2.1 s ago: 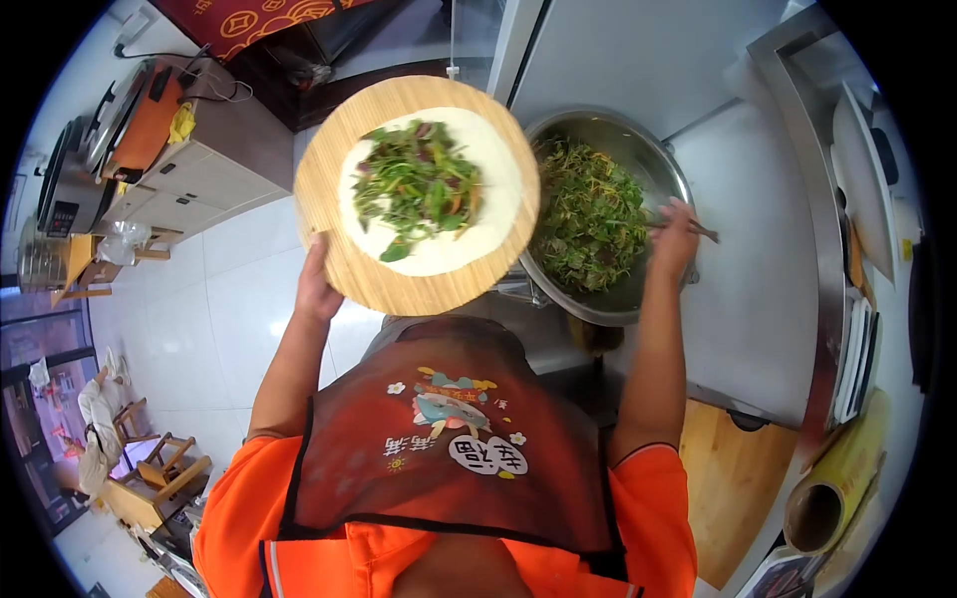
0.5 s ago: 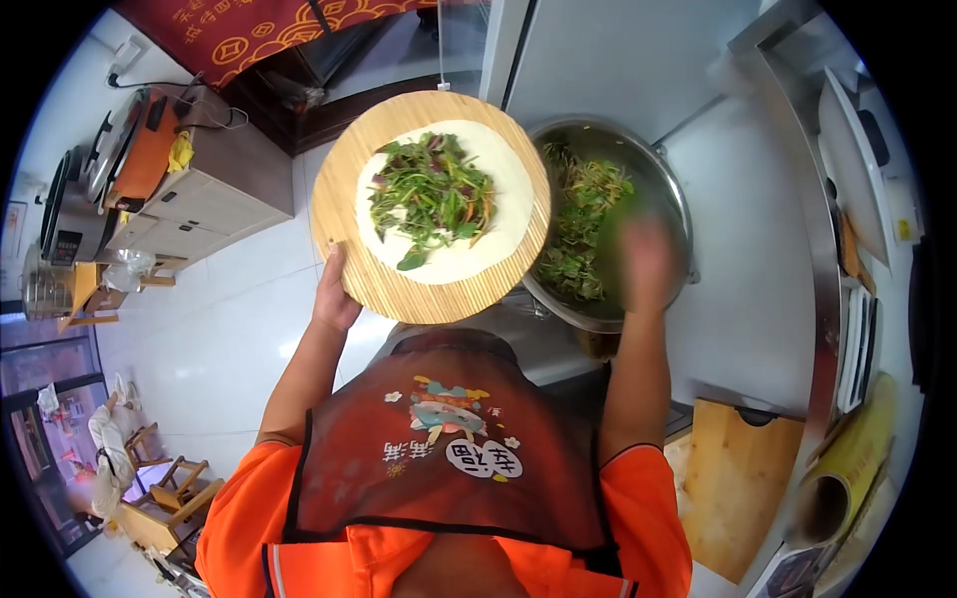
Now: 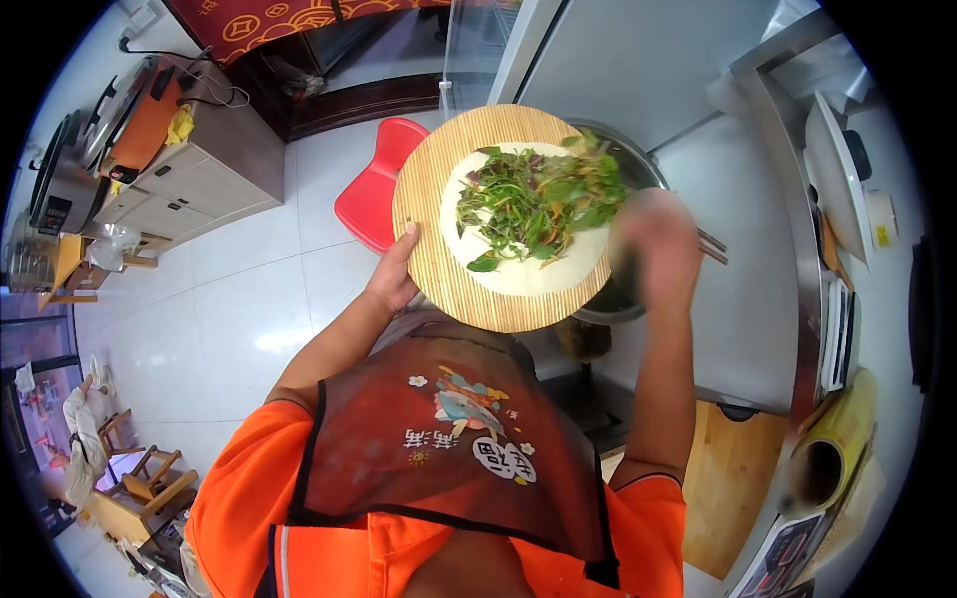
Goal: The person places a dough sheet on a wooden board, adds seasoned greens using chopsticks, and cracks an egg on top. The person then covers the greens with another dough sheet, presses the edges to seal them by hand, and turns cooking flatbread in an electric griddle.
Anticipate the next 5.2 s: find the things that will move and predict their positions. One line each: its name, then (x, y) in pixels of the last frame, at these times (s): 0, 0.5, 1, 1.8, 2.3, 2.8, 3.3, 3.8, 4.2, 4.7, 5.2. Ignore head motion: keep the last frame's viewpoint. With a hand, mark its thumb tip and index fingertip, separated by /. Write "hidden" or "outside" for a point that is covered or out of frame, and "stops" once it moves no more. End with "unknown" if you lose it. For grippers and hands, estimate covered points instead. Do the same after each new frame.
round bamboo board: (505, 218) (515, 219) (519, 217) (517, 216) (518, 218) (515, 216) (515, 215) (509, 214) (510, 213) (440, 198) (437, 194)
pair of long chopsticks: (673, 233) (665, 243) (674, 244) (631, 242) (617, 297) (665, 269) (650, 240) (567, 308) (569, 265) (670, 245) (650, 244)
round dough sheet: (525, 218) (532, 224) (534, 223) (533, 221) (533, 218) (532, 217) (530, 217) (527, 213) (526, 210) (451, 191) (448, 187)
heap of seasoned greens: (535, 199) (535, 208) (537, 206) (538, 207) (534, 205) (532, 203) (533, 203) (528, 197) (528, 195) (449, 181) (446, 177)
left hand: (413, 224)/(437, 222) (411, 225)/(438, 223) (409, 225)/(438, 221) (413, 225)/(439, 221) (414, 228)/(441, 222) (411, 228)/(437, 222) (411, 230)/(438, 223) (418, 232)/(440, 225) (421, 234)/(440, 225) (355, 238)/(374, 226) (354, 234)/(373, 225)
right hand: (666, 209)/(655, 200) (715, 245)/(690, 235) (717, 248)/(692, 238) (631, 239)/(627, 218) (617, 308)/(616, 285) (699, 278)/(682, 262) (686, 245)/(671, 233) (568, 317)/(563, 303) (571, 292)/(568, 275) (669, 228)/(657, 221) (655, 230)/(646, 222)

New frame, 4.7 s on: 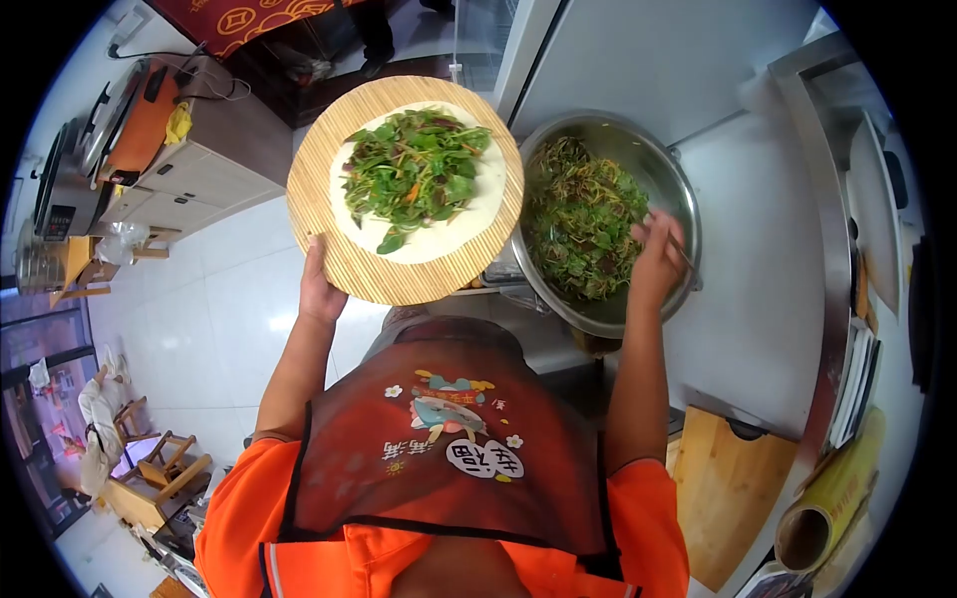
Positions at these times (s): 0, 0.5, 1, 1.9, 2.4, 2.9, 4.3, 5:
round bamboo board: (405, 190) (404, 186) (406, 184) (408, 182) (405, 184) (385, 191) stops
pair of long chopsticks: (665, 239) (650, 237) (612, 228) hidden hidden (567, 198) (488, 240) (514, 256)
right hand: (664, 219)/(651, 210) (655, 221)/(646, 211) (614, 211)/(605, 207) (607, 206)/(604, 201) (662, 232)/(654, 228) (598, 184)/(582, 174) (511, 227)/(498, 221) (563, 253)/(540, 245)

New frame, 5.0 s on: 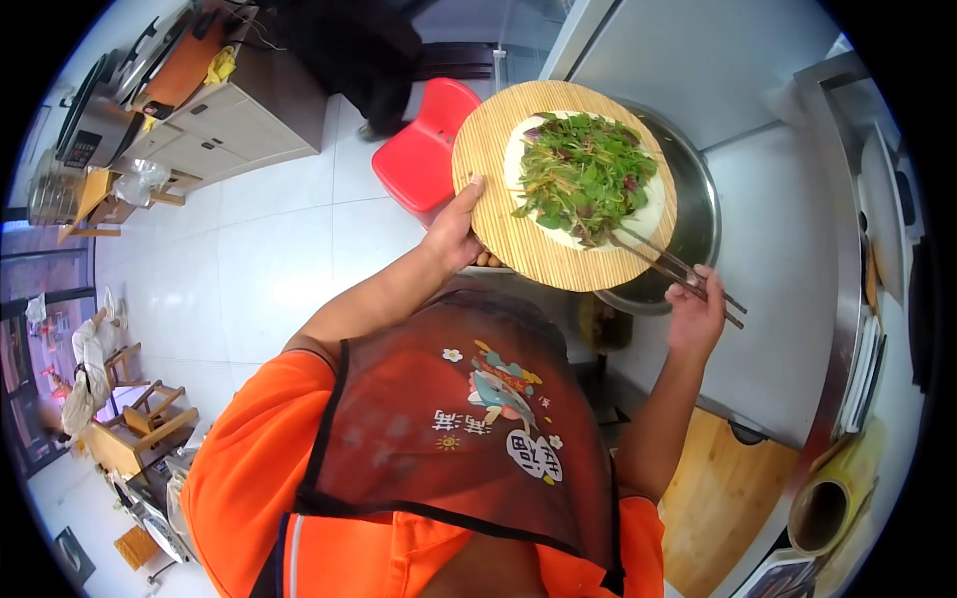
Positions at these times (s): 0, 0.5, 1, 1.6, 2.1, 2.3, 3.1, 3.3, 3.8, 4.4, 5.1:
round bamboo board: (564, 185) (553, 183) (558, 190) (564, 191) (574, 195) (577, 196) (580, 194) (582, 191) (573, 182) (502, 156) (504, 155)
pair of long chopsticks: (676, 269) (636, 219) (637, 223) (645, 232) (681, 267) (698, 257) (723, 263) (727, 243) (740, 258) (699, 235) (697, 239)
round dough sheet: (585, 181) (574, 181) (580, 187) (585, 189) (594, 192) (595, 194) (595, 192) (597, 191) (588, 182) (513, 152) (515, 153)
heap of seasoned greens: (586, 176) (580, 177) (583, 184) (588, 186) (594, 185) (594, 188) (595, 187) (596, 187) (588, 180) (512, 150) (515, 152)
left hand: (475, 175)/(504, 184) (472, 176)/(494, 186) (476, 182)/(499, 190) (477, 183)/(501, 188) (479, 186)/(502, 188) (481, 189)/(505, 191) (477, 195)/(501, 193) (476, 192)/(501, 190) (468, 187)/(490, 185) (405, 181)/(427, 173) (408, 174)/(429, 169)
right hand: (715, 277)/(699, 266) (668, 210)/(649, 203) (663, 215)/(648, 205) (679, 226)/(659, 219) (709, 256)/(691, 253) (730, 258)/(712, 250) (757, 275)/(741, 261) (762, 258)/(747, 243) (768, 265)/(756, 251) (700, 225)/(695, 217) (703, 229)/(698, 218)

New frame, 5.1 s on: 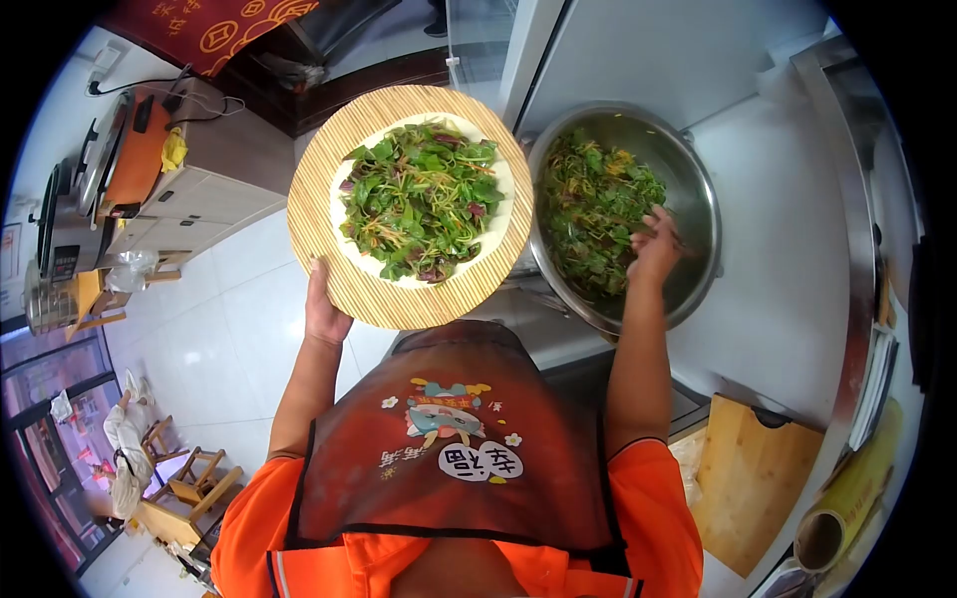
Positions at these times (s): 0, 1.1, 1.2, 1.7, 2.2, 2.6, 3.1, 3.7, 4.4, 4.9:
round bamboo board: (410, 206) (414, 202) (418, 200) (417, 197) (423, 194) (425, 191) (424, 192) stops
pair of long chopsticks: (658, 232) hidden hidden (510, 161) (581, 169) (573, 190) (561, 225) (626, 236) (519, 224) (524, 286)
round dough sheet: (422, 200) (428, 195) (431, 195) (434, 194) stops
heap of seasoned greens: (420, 199) (426, 194) (430, 193) (434, 191) (440, 189) stops
left hand: (316, 260)/(341, 244) (317, 246)/(345, 232) (320, 241)/(348, 230) (319, 225)/(352, 217) (320, 220)/(354, 212) (318, 219)/(353, 210) (319, 222)/(353, 213) (321, 227)/(355, 216) stops
right hand: (662, 219)/(654, 206) (637, 202)/(633, 197) (648, 200)/(641, 194) (538, 142)/(525, 145) (610, 155)/(590, 147) (596, 179)/(579, 169) (587, 213)/(569, 194) (659, 237)/(643, 215) (537, 244)/(525, 208) (537, 310)/(529, 282)

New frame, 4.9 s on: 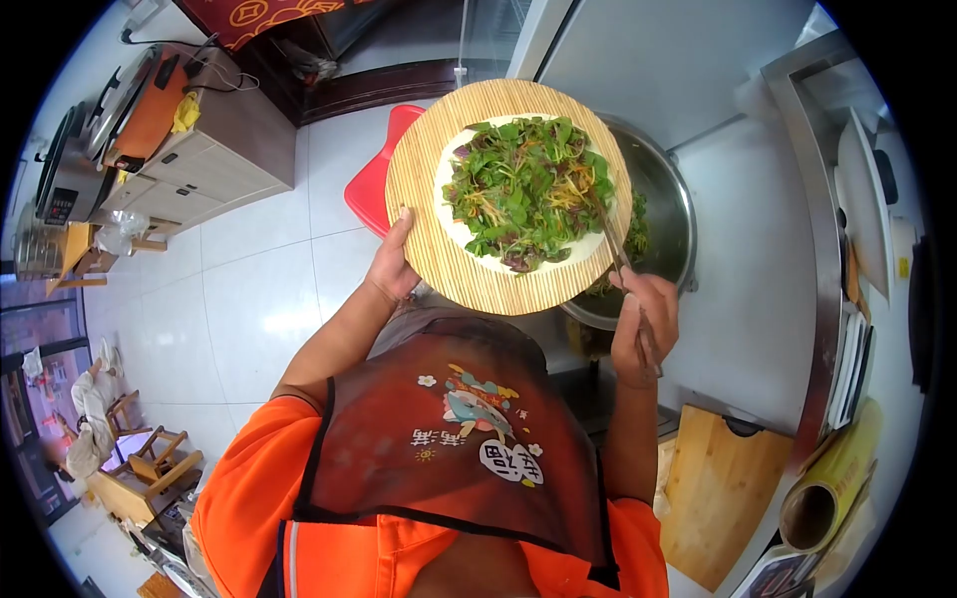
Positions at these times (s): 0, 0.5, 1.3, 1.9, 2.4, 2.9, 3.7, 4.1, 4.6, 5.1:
pair of long chopsticks: (625, 277) (664, 279) (644, 272) (652, 288) (632, 280) (639, 279) (605, 282) (596, 260) (618, 271) (609, 270)
right hand: (631, 296)/(631, 274) (676, 290)/(668, 267) (661, 294)/(659, 270) (679, 288)/(666, 271) (660, 282)/(643, 267) (668, 281)/(651, 268) (647, 263)/(625, 265) (639, 242)/(620, 244) (659, 250)/(639, 253) (649, 250)/(631, 254)

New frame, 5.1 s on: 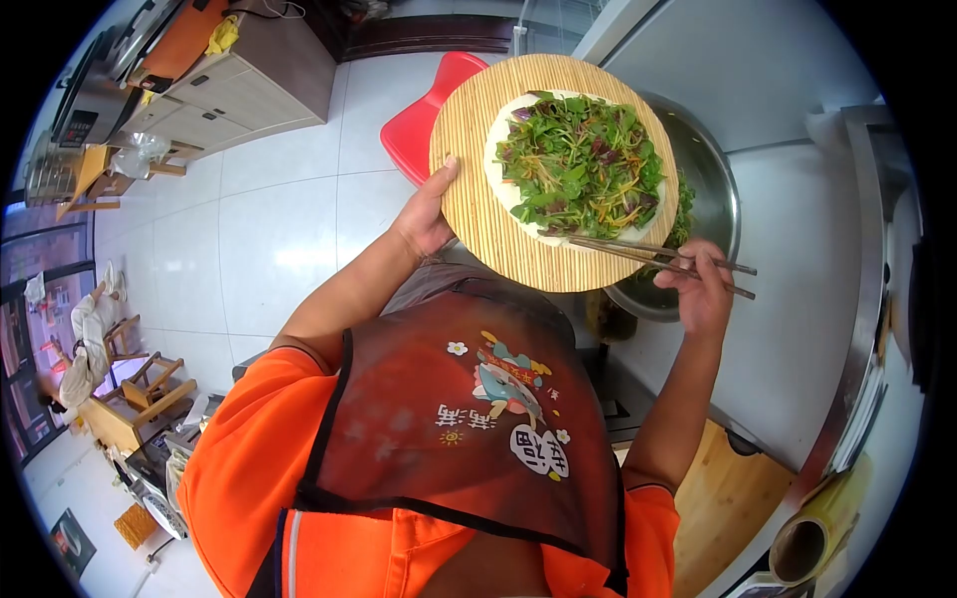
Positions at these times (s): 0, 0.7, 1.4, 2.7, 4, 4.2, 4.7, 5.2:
round bamboo board: (555, 172) (553, 173) (553, 175) (543, 167) (543, 170) (530, 175) (554, 186) (553, 182)
pair of long chopsticks: (662, 262) (658, 264) (666, 242) (619, 223) (643, 192) (665, 202) (718, 245) (729, 276)
heap of seasoned greens: (580, 166) (579, 167) (581, 168) (574, 162) (575, 175) (564, 177) (583, 187) (569, 179)
right hand: (707, 251)/(687, 250) (698, 252)/(676, 249) (708, 242)/(689, 235) (661, 214)/(639, 205) (658, 186)/(639, 174) (689, 197)/(663, 183) (742, 235)/(724, 215) (730, 260)/(725, 248)

